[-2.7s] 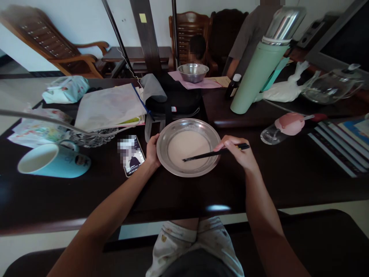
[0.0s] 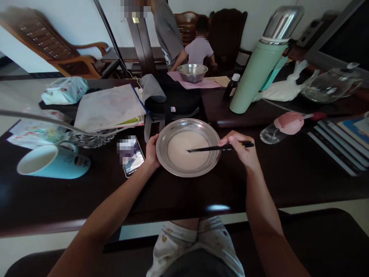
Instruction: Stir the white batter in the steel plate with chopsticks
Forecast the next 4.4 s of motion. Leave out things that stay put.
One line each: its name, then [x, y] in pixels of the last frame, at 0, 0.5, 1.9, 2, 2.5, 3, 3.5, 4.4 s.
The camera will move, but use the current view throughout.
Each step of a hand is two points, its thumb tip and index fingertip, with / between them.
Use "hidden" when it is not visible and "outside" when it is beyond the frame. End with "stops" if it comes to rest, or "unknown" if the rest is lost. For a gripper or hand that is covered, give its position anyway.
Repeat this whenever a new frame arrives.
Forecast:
pair of black chopsticks: [221, 148] [220, 152] [211, 148] [219, 148] [220, 152] [211, 152] [212, 147] [220, 151]
right hand: [226, 136]/[217, 144] [225, 138]/[216, 146] [217, 143]/[211, 149] [223, 138]/[216, 145] [226, 138]/[217, 146] [218, 144]/[212, 150] [219, 142]/[212, 148] [224, 139]/[215, 147]

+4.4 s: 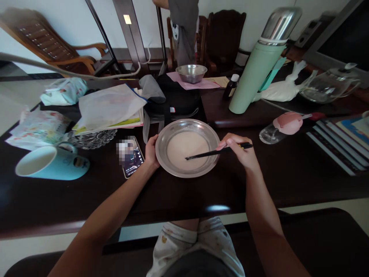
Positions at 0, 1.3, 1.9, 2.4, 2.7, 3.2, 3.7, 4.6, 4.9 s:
pair of black chopsticks: [219, 152] [209, 151] [218, 151] [212, 154] [218, 153] [210, 151] [217, 148] [213, 155] [219, 151]
right hand: [224, 139]/[215, 148] [216, 145]/[210, 151] [223, 139]/[214, 147] [219, 144]/[212, 152] [222, 140]/[214, 149] [216, 145]/[210, 151] [221, 140]/[214, 146] [219, 143]/[212, 152] [223, 139]/[215, 148]

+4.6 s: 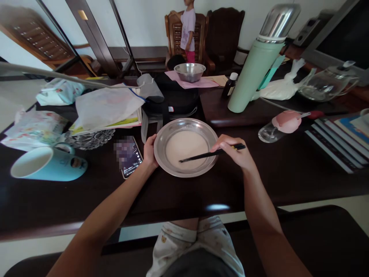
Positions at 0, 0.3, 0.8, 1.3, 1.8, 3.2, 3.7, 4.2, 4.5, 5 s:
pair of black chopsticks: [212, 154] [218, 150] [209, 153] [211, 147] [219, 149] [207, 149] [215, 148] [217, 151] [216, 148] [214, 152]
right hand: [218, 142]/[211, 151] [222, 138]/[214, 147] [216, 144]/[210, 151] [217, 143]/[210, 149] [223, 137]/[215, 145] [214, 145]/[208, 150] [220, 139]/[212, 146] [222, 138]/[213, 147] [220, 139]/[212, 146] [219, 140]/[211, 150]

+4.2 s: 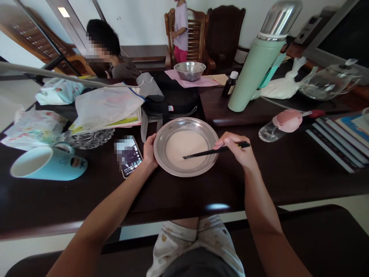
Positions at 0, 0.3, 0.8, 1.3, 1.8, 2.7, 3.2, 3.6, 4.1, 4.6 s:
pair of black chopsticks: [217, 151] [216, 148] [214, 152] [207, 150] [215, 146] [219, 150] [210, 153] [209, 152] [210, 147] [217, 147]
right hand: [221, 138]/[212, 147] [220, 138]/[212, 146] [218, 140]/[211, 149] [214, 145]/[208, 151] [220, 138]/[213, 146] [224, 137]/[215, 145] [218, 142]/[210, 150] [216, 143]/[209, 150] [215, 143]/[209, 148] [222, 137]/[214, 145]

